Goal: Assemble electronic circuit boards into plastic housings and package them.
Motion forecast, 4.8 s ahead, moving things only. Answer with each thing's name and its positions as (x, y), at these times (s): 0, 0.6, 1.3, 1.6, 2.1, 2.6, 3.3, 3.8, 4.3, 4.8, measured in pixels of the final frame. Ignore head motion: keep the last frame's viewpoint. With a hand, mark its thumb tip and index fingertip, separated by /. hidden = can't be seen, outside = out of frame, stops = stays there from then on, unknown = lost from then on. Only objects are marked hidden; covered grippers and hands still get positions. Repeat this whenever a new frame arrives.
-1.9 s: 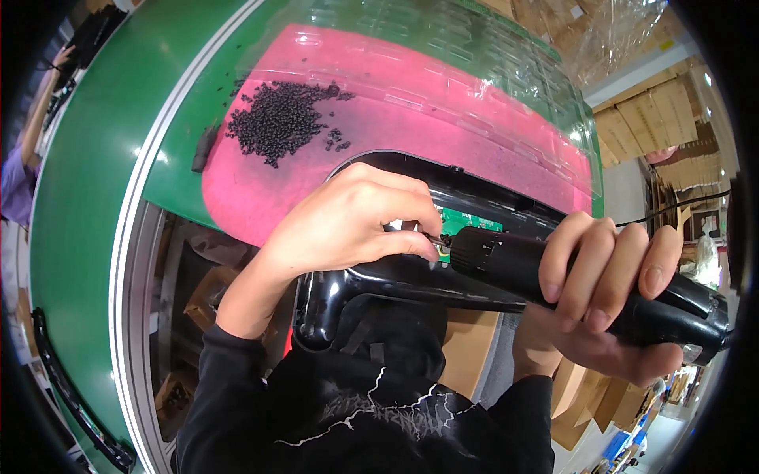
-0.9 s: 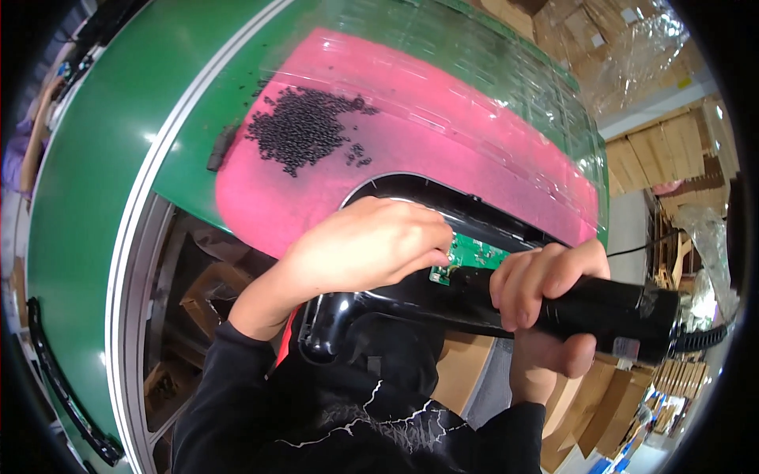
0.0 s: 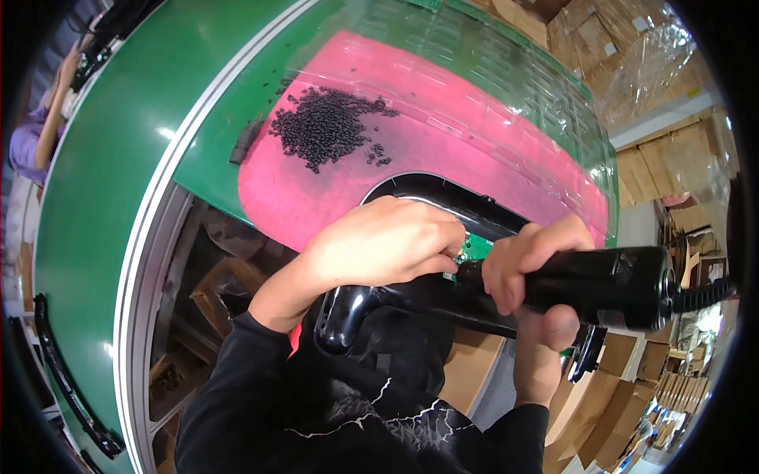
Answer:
black electric screwdriver: (569, 284) (595, 313) (624, 313) (615, 298) (608, 302) (606, 297) (606, 295) (607, 294) (607, 267) (586, 221)
black plastic housing: (463, 261) (463, 261) (463, 261) (463, 261) (463, 261) (463, 261) (463, 261) (463, 261) (463, 261) (487, 275)
left hand: (449, 271)/(439, 250) (454, 272)/(453, 249) (424, 115)/(421, 128) (366, 86)/(363, 81) (360, 108)/(362, 101) (370, 118)/(375, 102) (360, 106)/(374, 104) (334, 101)/(355, 94) (351, 87)/(357, 78) (308, 292)/(349, 293)
right hand: (565, 319)/(535, 246) (661, 379)/(644, 292) (660, 345)/(636, 282) (644, 316)/(615, 270) (634, 326)/(613, 277) (629, 318)/(609, 267) (632, 324)/(611, 268) (628, 317)/(604, 270) (655, 257)/(620, 237) (651, 303)/(661, 284)

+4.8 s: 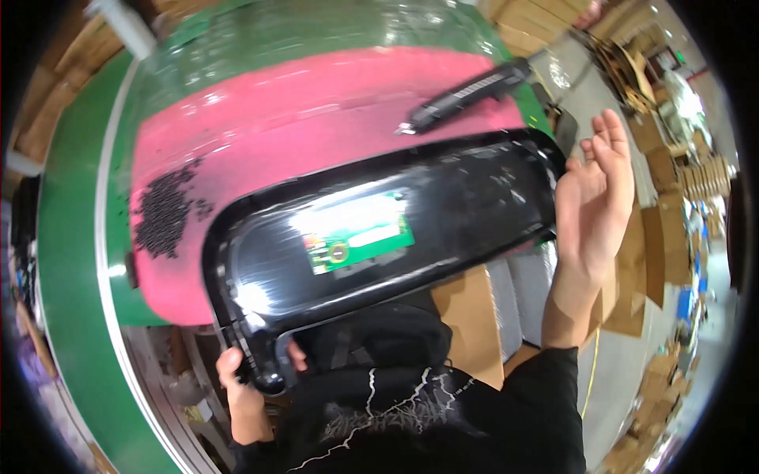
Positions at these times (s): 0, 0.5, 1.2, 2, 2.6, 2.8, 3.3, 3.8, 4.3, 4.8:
black plastic housing: (379, 231) (194, 234) (44, 237) hidden hidden (81, 392) stops
bubble wrap sheet: hidden (510, 295) (500, 303) (520, 312) (588, 270) (573, 278) stops
black plastic housing: hidden hidden hidden hidden hidden hidden (499, 288) (591, 319) (645, 195) (388, 235)
left hand: (231, 354)/(276, 326) (93, 409)/(103, 375) (51, 335)/(48, 292) (302, 289)/(288, 271) (288, 283)/(282, 264) (318, 278)/(318, 271) (339, 267)/(335, 261) (345, 267)/(344, 261) (323, 302)/(285, 253) (249, 286)/(237, 279)
right hand: (605, 139)/(605, 106) (553, 237)/(566, 236) (468, 304)/(480, 297) (510, 316)/(510, 317) (520, 290)/(521, 283) (456, 303)/(457, 307) (512, 302)/(508, 306) (582, 343)/(576, 345) (600, 293)/(610, 290) (410, 256)/(412, 221)

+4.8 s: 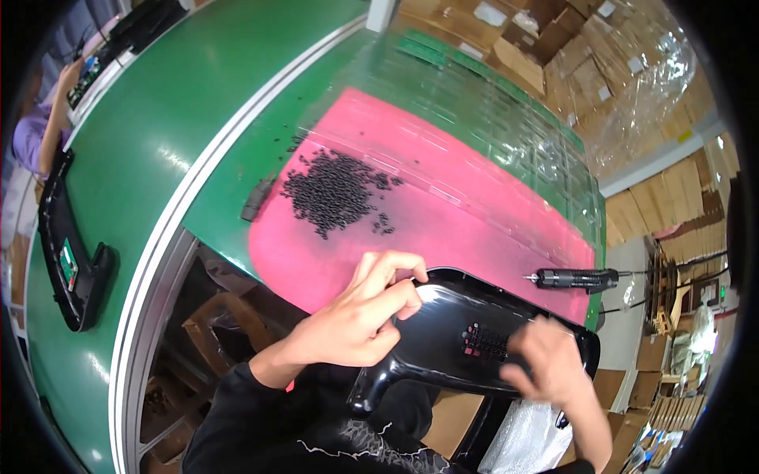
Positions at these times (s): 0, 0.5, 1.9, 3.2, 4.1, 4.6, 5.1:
black plastic housing: (480, 338) (473, 324) (462, 311) stops
green circuit board: (421, 52) (421, 49) (470, 407) (472, 365) (471, 311) stops
left hand: (388, 319)/(398, 313) (387, 286)/(373, 288) (410, 412)/(454, 374) (409, 374)/(447, 326) (417, 324)/(452, 282) (426, 321)/(457, 279) (322, 195)/(340, 171)
right hand: (501, 365)/(517, 345) (418, 76)/(429, 63) (491, 402)/(495, 389) (473, 396)/(499, 352) (482, 341)/(506, 305) (483, 342)/(508, 303) (603, 280)/(611, 262)

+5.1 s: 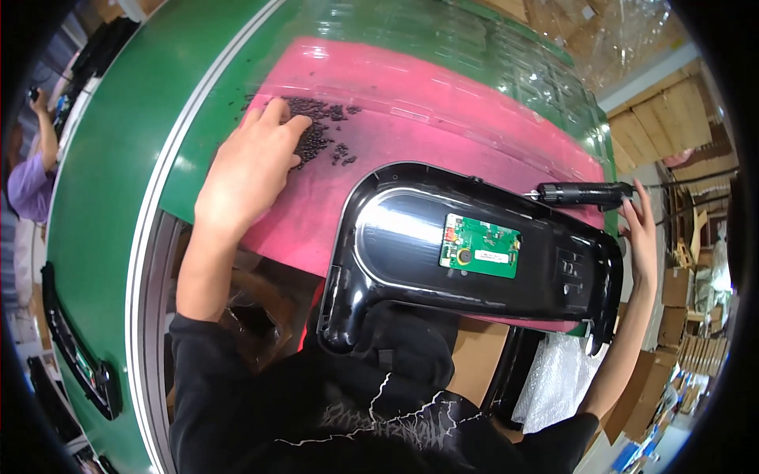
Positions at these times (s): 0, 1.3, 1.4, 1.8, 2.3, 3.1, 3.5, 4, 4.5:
black electric screwdriver: (584, 194) (633, 311) (633, 316) (630, 328) (624, 327) (615, 335) (634, 266) (620, 235) (618, 213)
left hand: (289, 149)/(303, 118) (490, 240)/(490, 232) (487, 253)/(489, 244) (488, 268)/(495, 256) (488, 259)/(495, 252) (486, 261)/(488, 256) (455, 241)/(453, 231) (445, 255)/(452, 243) (440, 250)/(449, 240)
right hand: (628, 199)/(632, 178) (696, 375)/(706, 299) (692, 392)/(706, 321) (684, 404)/(701, 340) (676, 408)/(695, 341) (663, 411)/(685, 346) (689, 314)/(651, 229) (675, 254)/(614, 197) (654, 227)/(587, 183)

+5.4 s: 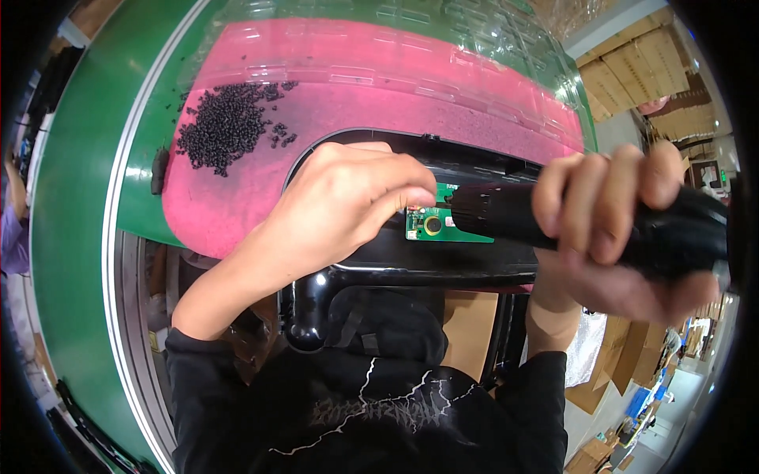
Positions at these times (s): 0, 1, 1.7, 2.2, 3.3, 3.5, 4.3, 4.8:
black electric screwdriver: (587, 223) (576, 187) (584, 233) (572, 229) (592, 272) (586, 264) (627, 243) (620, 225)
left hand: (421, 199)/(425, 189) (417, 193)/(405, 188) (404, 189)/(426, 181) (391, 176)/(431, 168) (419, 215)/(483, 186) (417, 231)/(485, 199) (410, 236)/(447, 187) (374, 186)/(390, 160)
right hand: (698, 337)/(659, 199) (669, 224)/(561, 132) (664, 324)/(585, 199) (643, 341)/(556, 193) (671, 399)/(678, 270) (674, 384)/(666, 252) (681, 285)/(620, 205) (662, 269)/(589, 184)

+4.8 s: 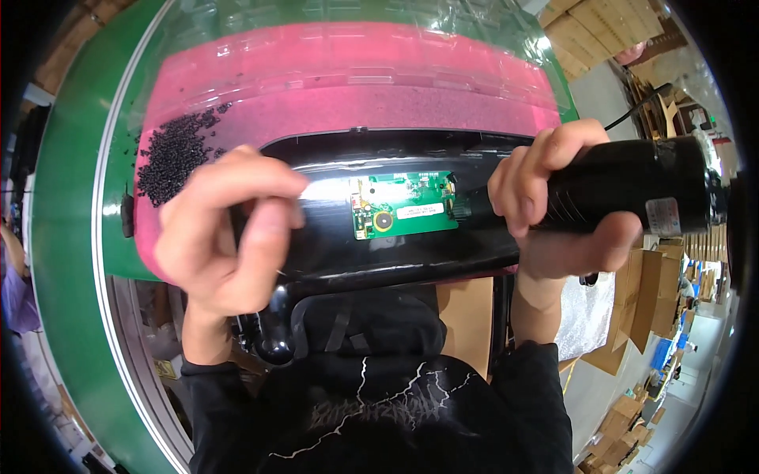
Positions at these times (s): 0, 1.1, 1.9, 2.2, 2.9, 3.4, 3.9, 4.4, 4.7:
black electric screwdriver: (599, 190) (513, 99) stops
black plastic housing: (406, 209) (394, 240) (33, 248) (35, 266) (49, 320) stops
green circuit board: (404, 205) (375, 233) hidden hidden (51, 330) stops
black plastic housing: hidden hidden (490, 321) (513, 329) (553, 317) (381, 230) (368, 219) (378, 223) (382, 227)
left hand: (285, 200)/(291, 171) (217, 389)/(272, 325) (40, 304)/(42, 283) (64, 310)/(35, 263) (448, 362)/(441, 267) (225, 250)/(238, 229) (228, 256)/(233, 253) (234, 245)/(237, 247) (213, 233)/(202, 210)
right hand: (657, 250)/(549, 145) (673, 232)/(679, 196) (465, 312)/(480, 312) (522, 319)/(526, 322) (562, 396)/(618, 305) (424, 220)/(425, 164) outside outside (405, 52)/outside

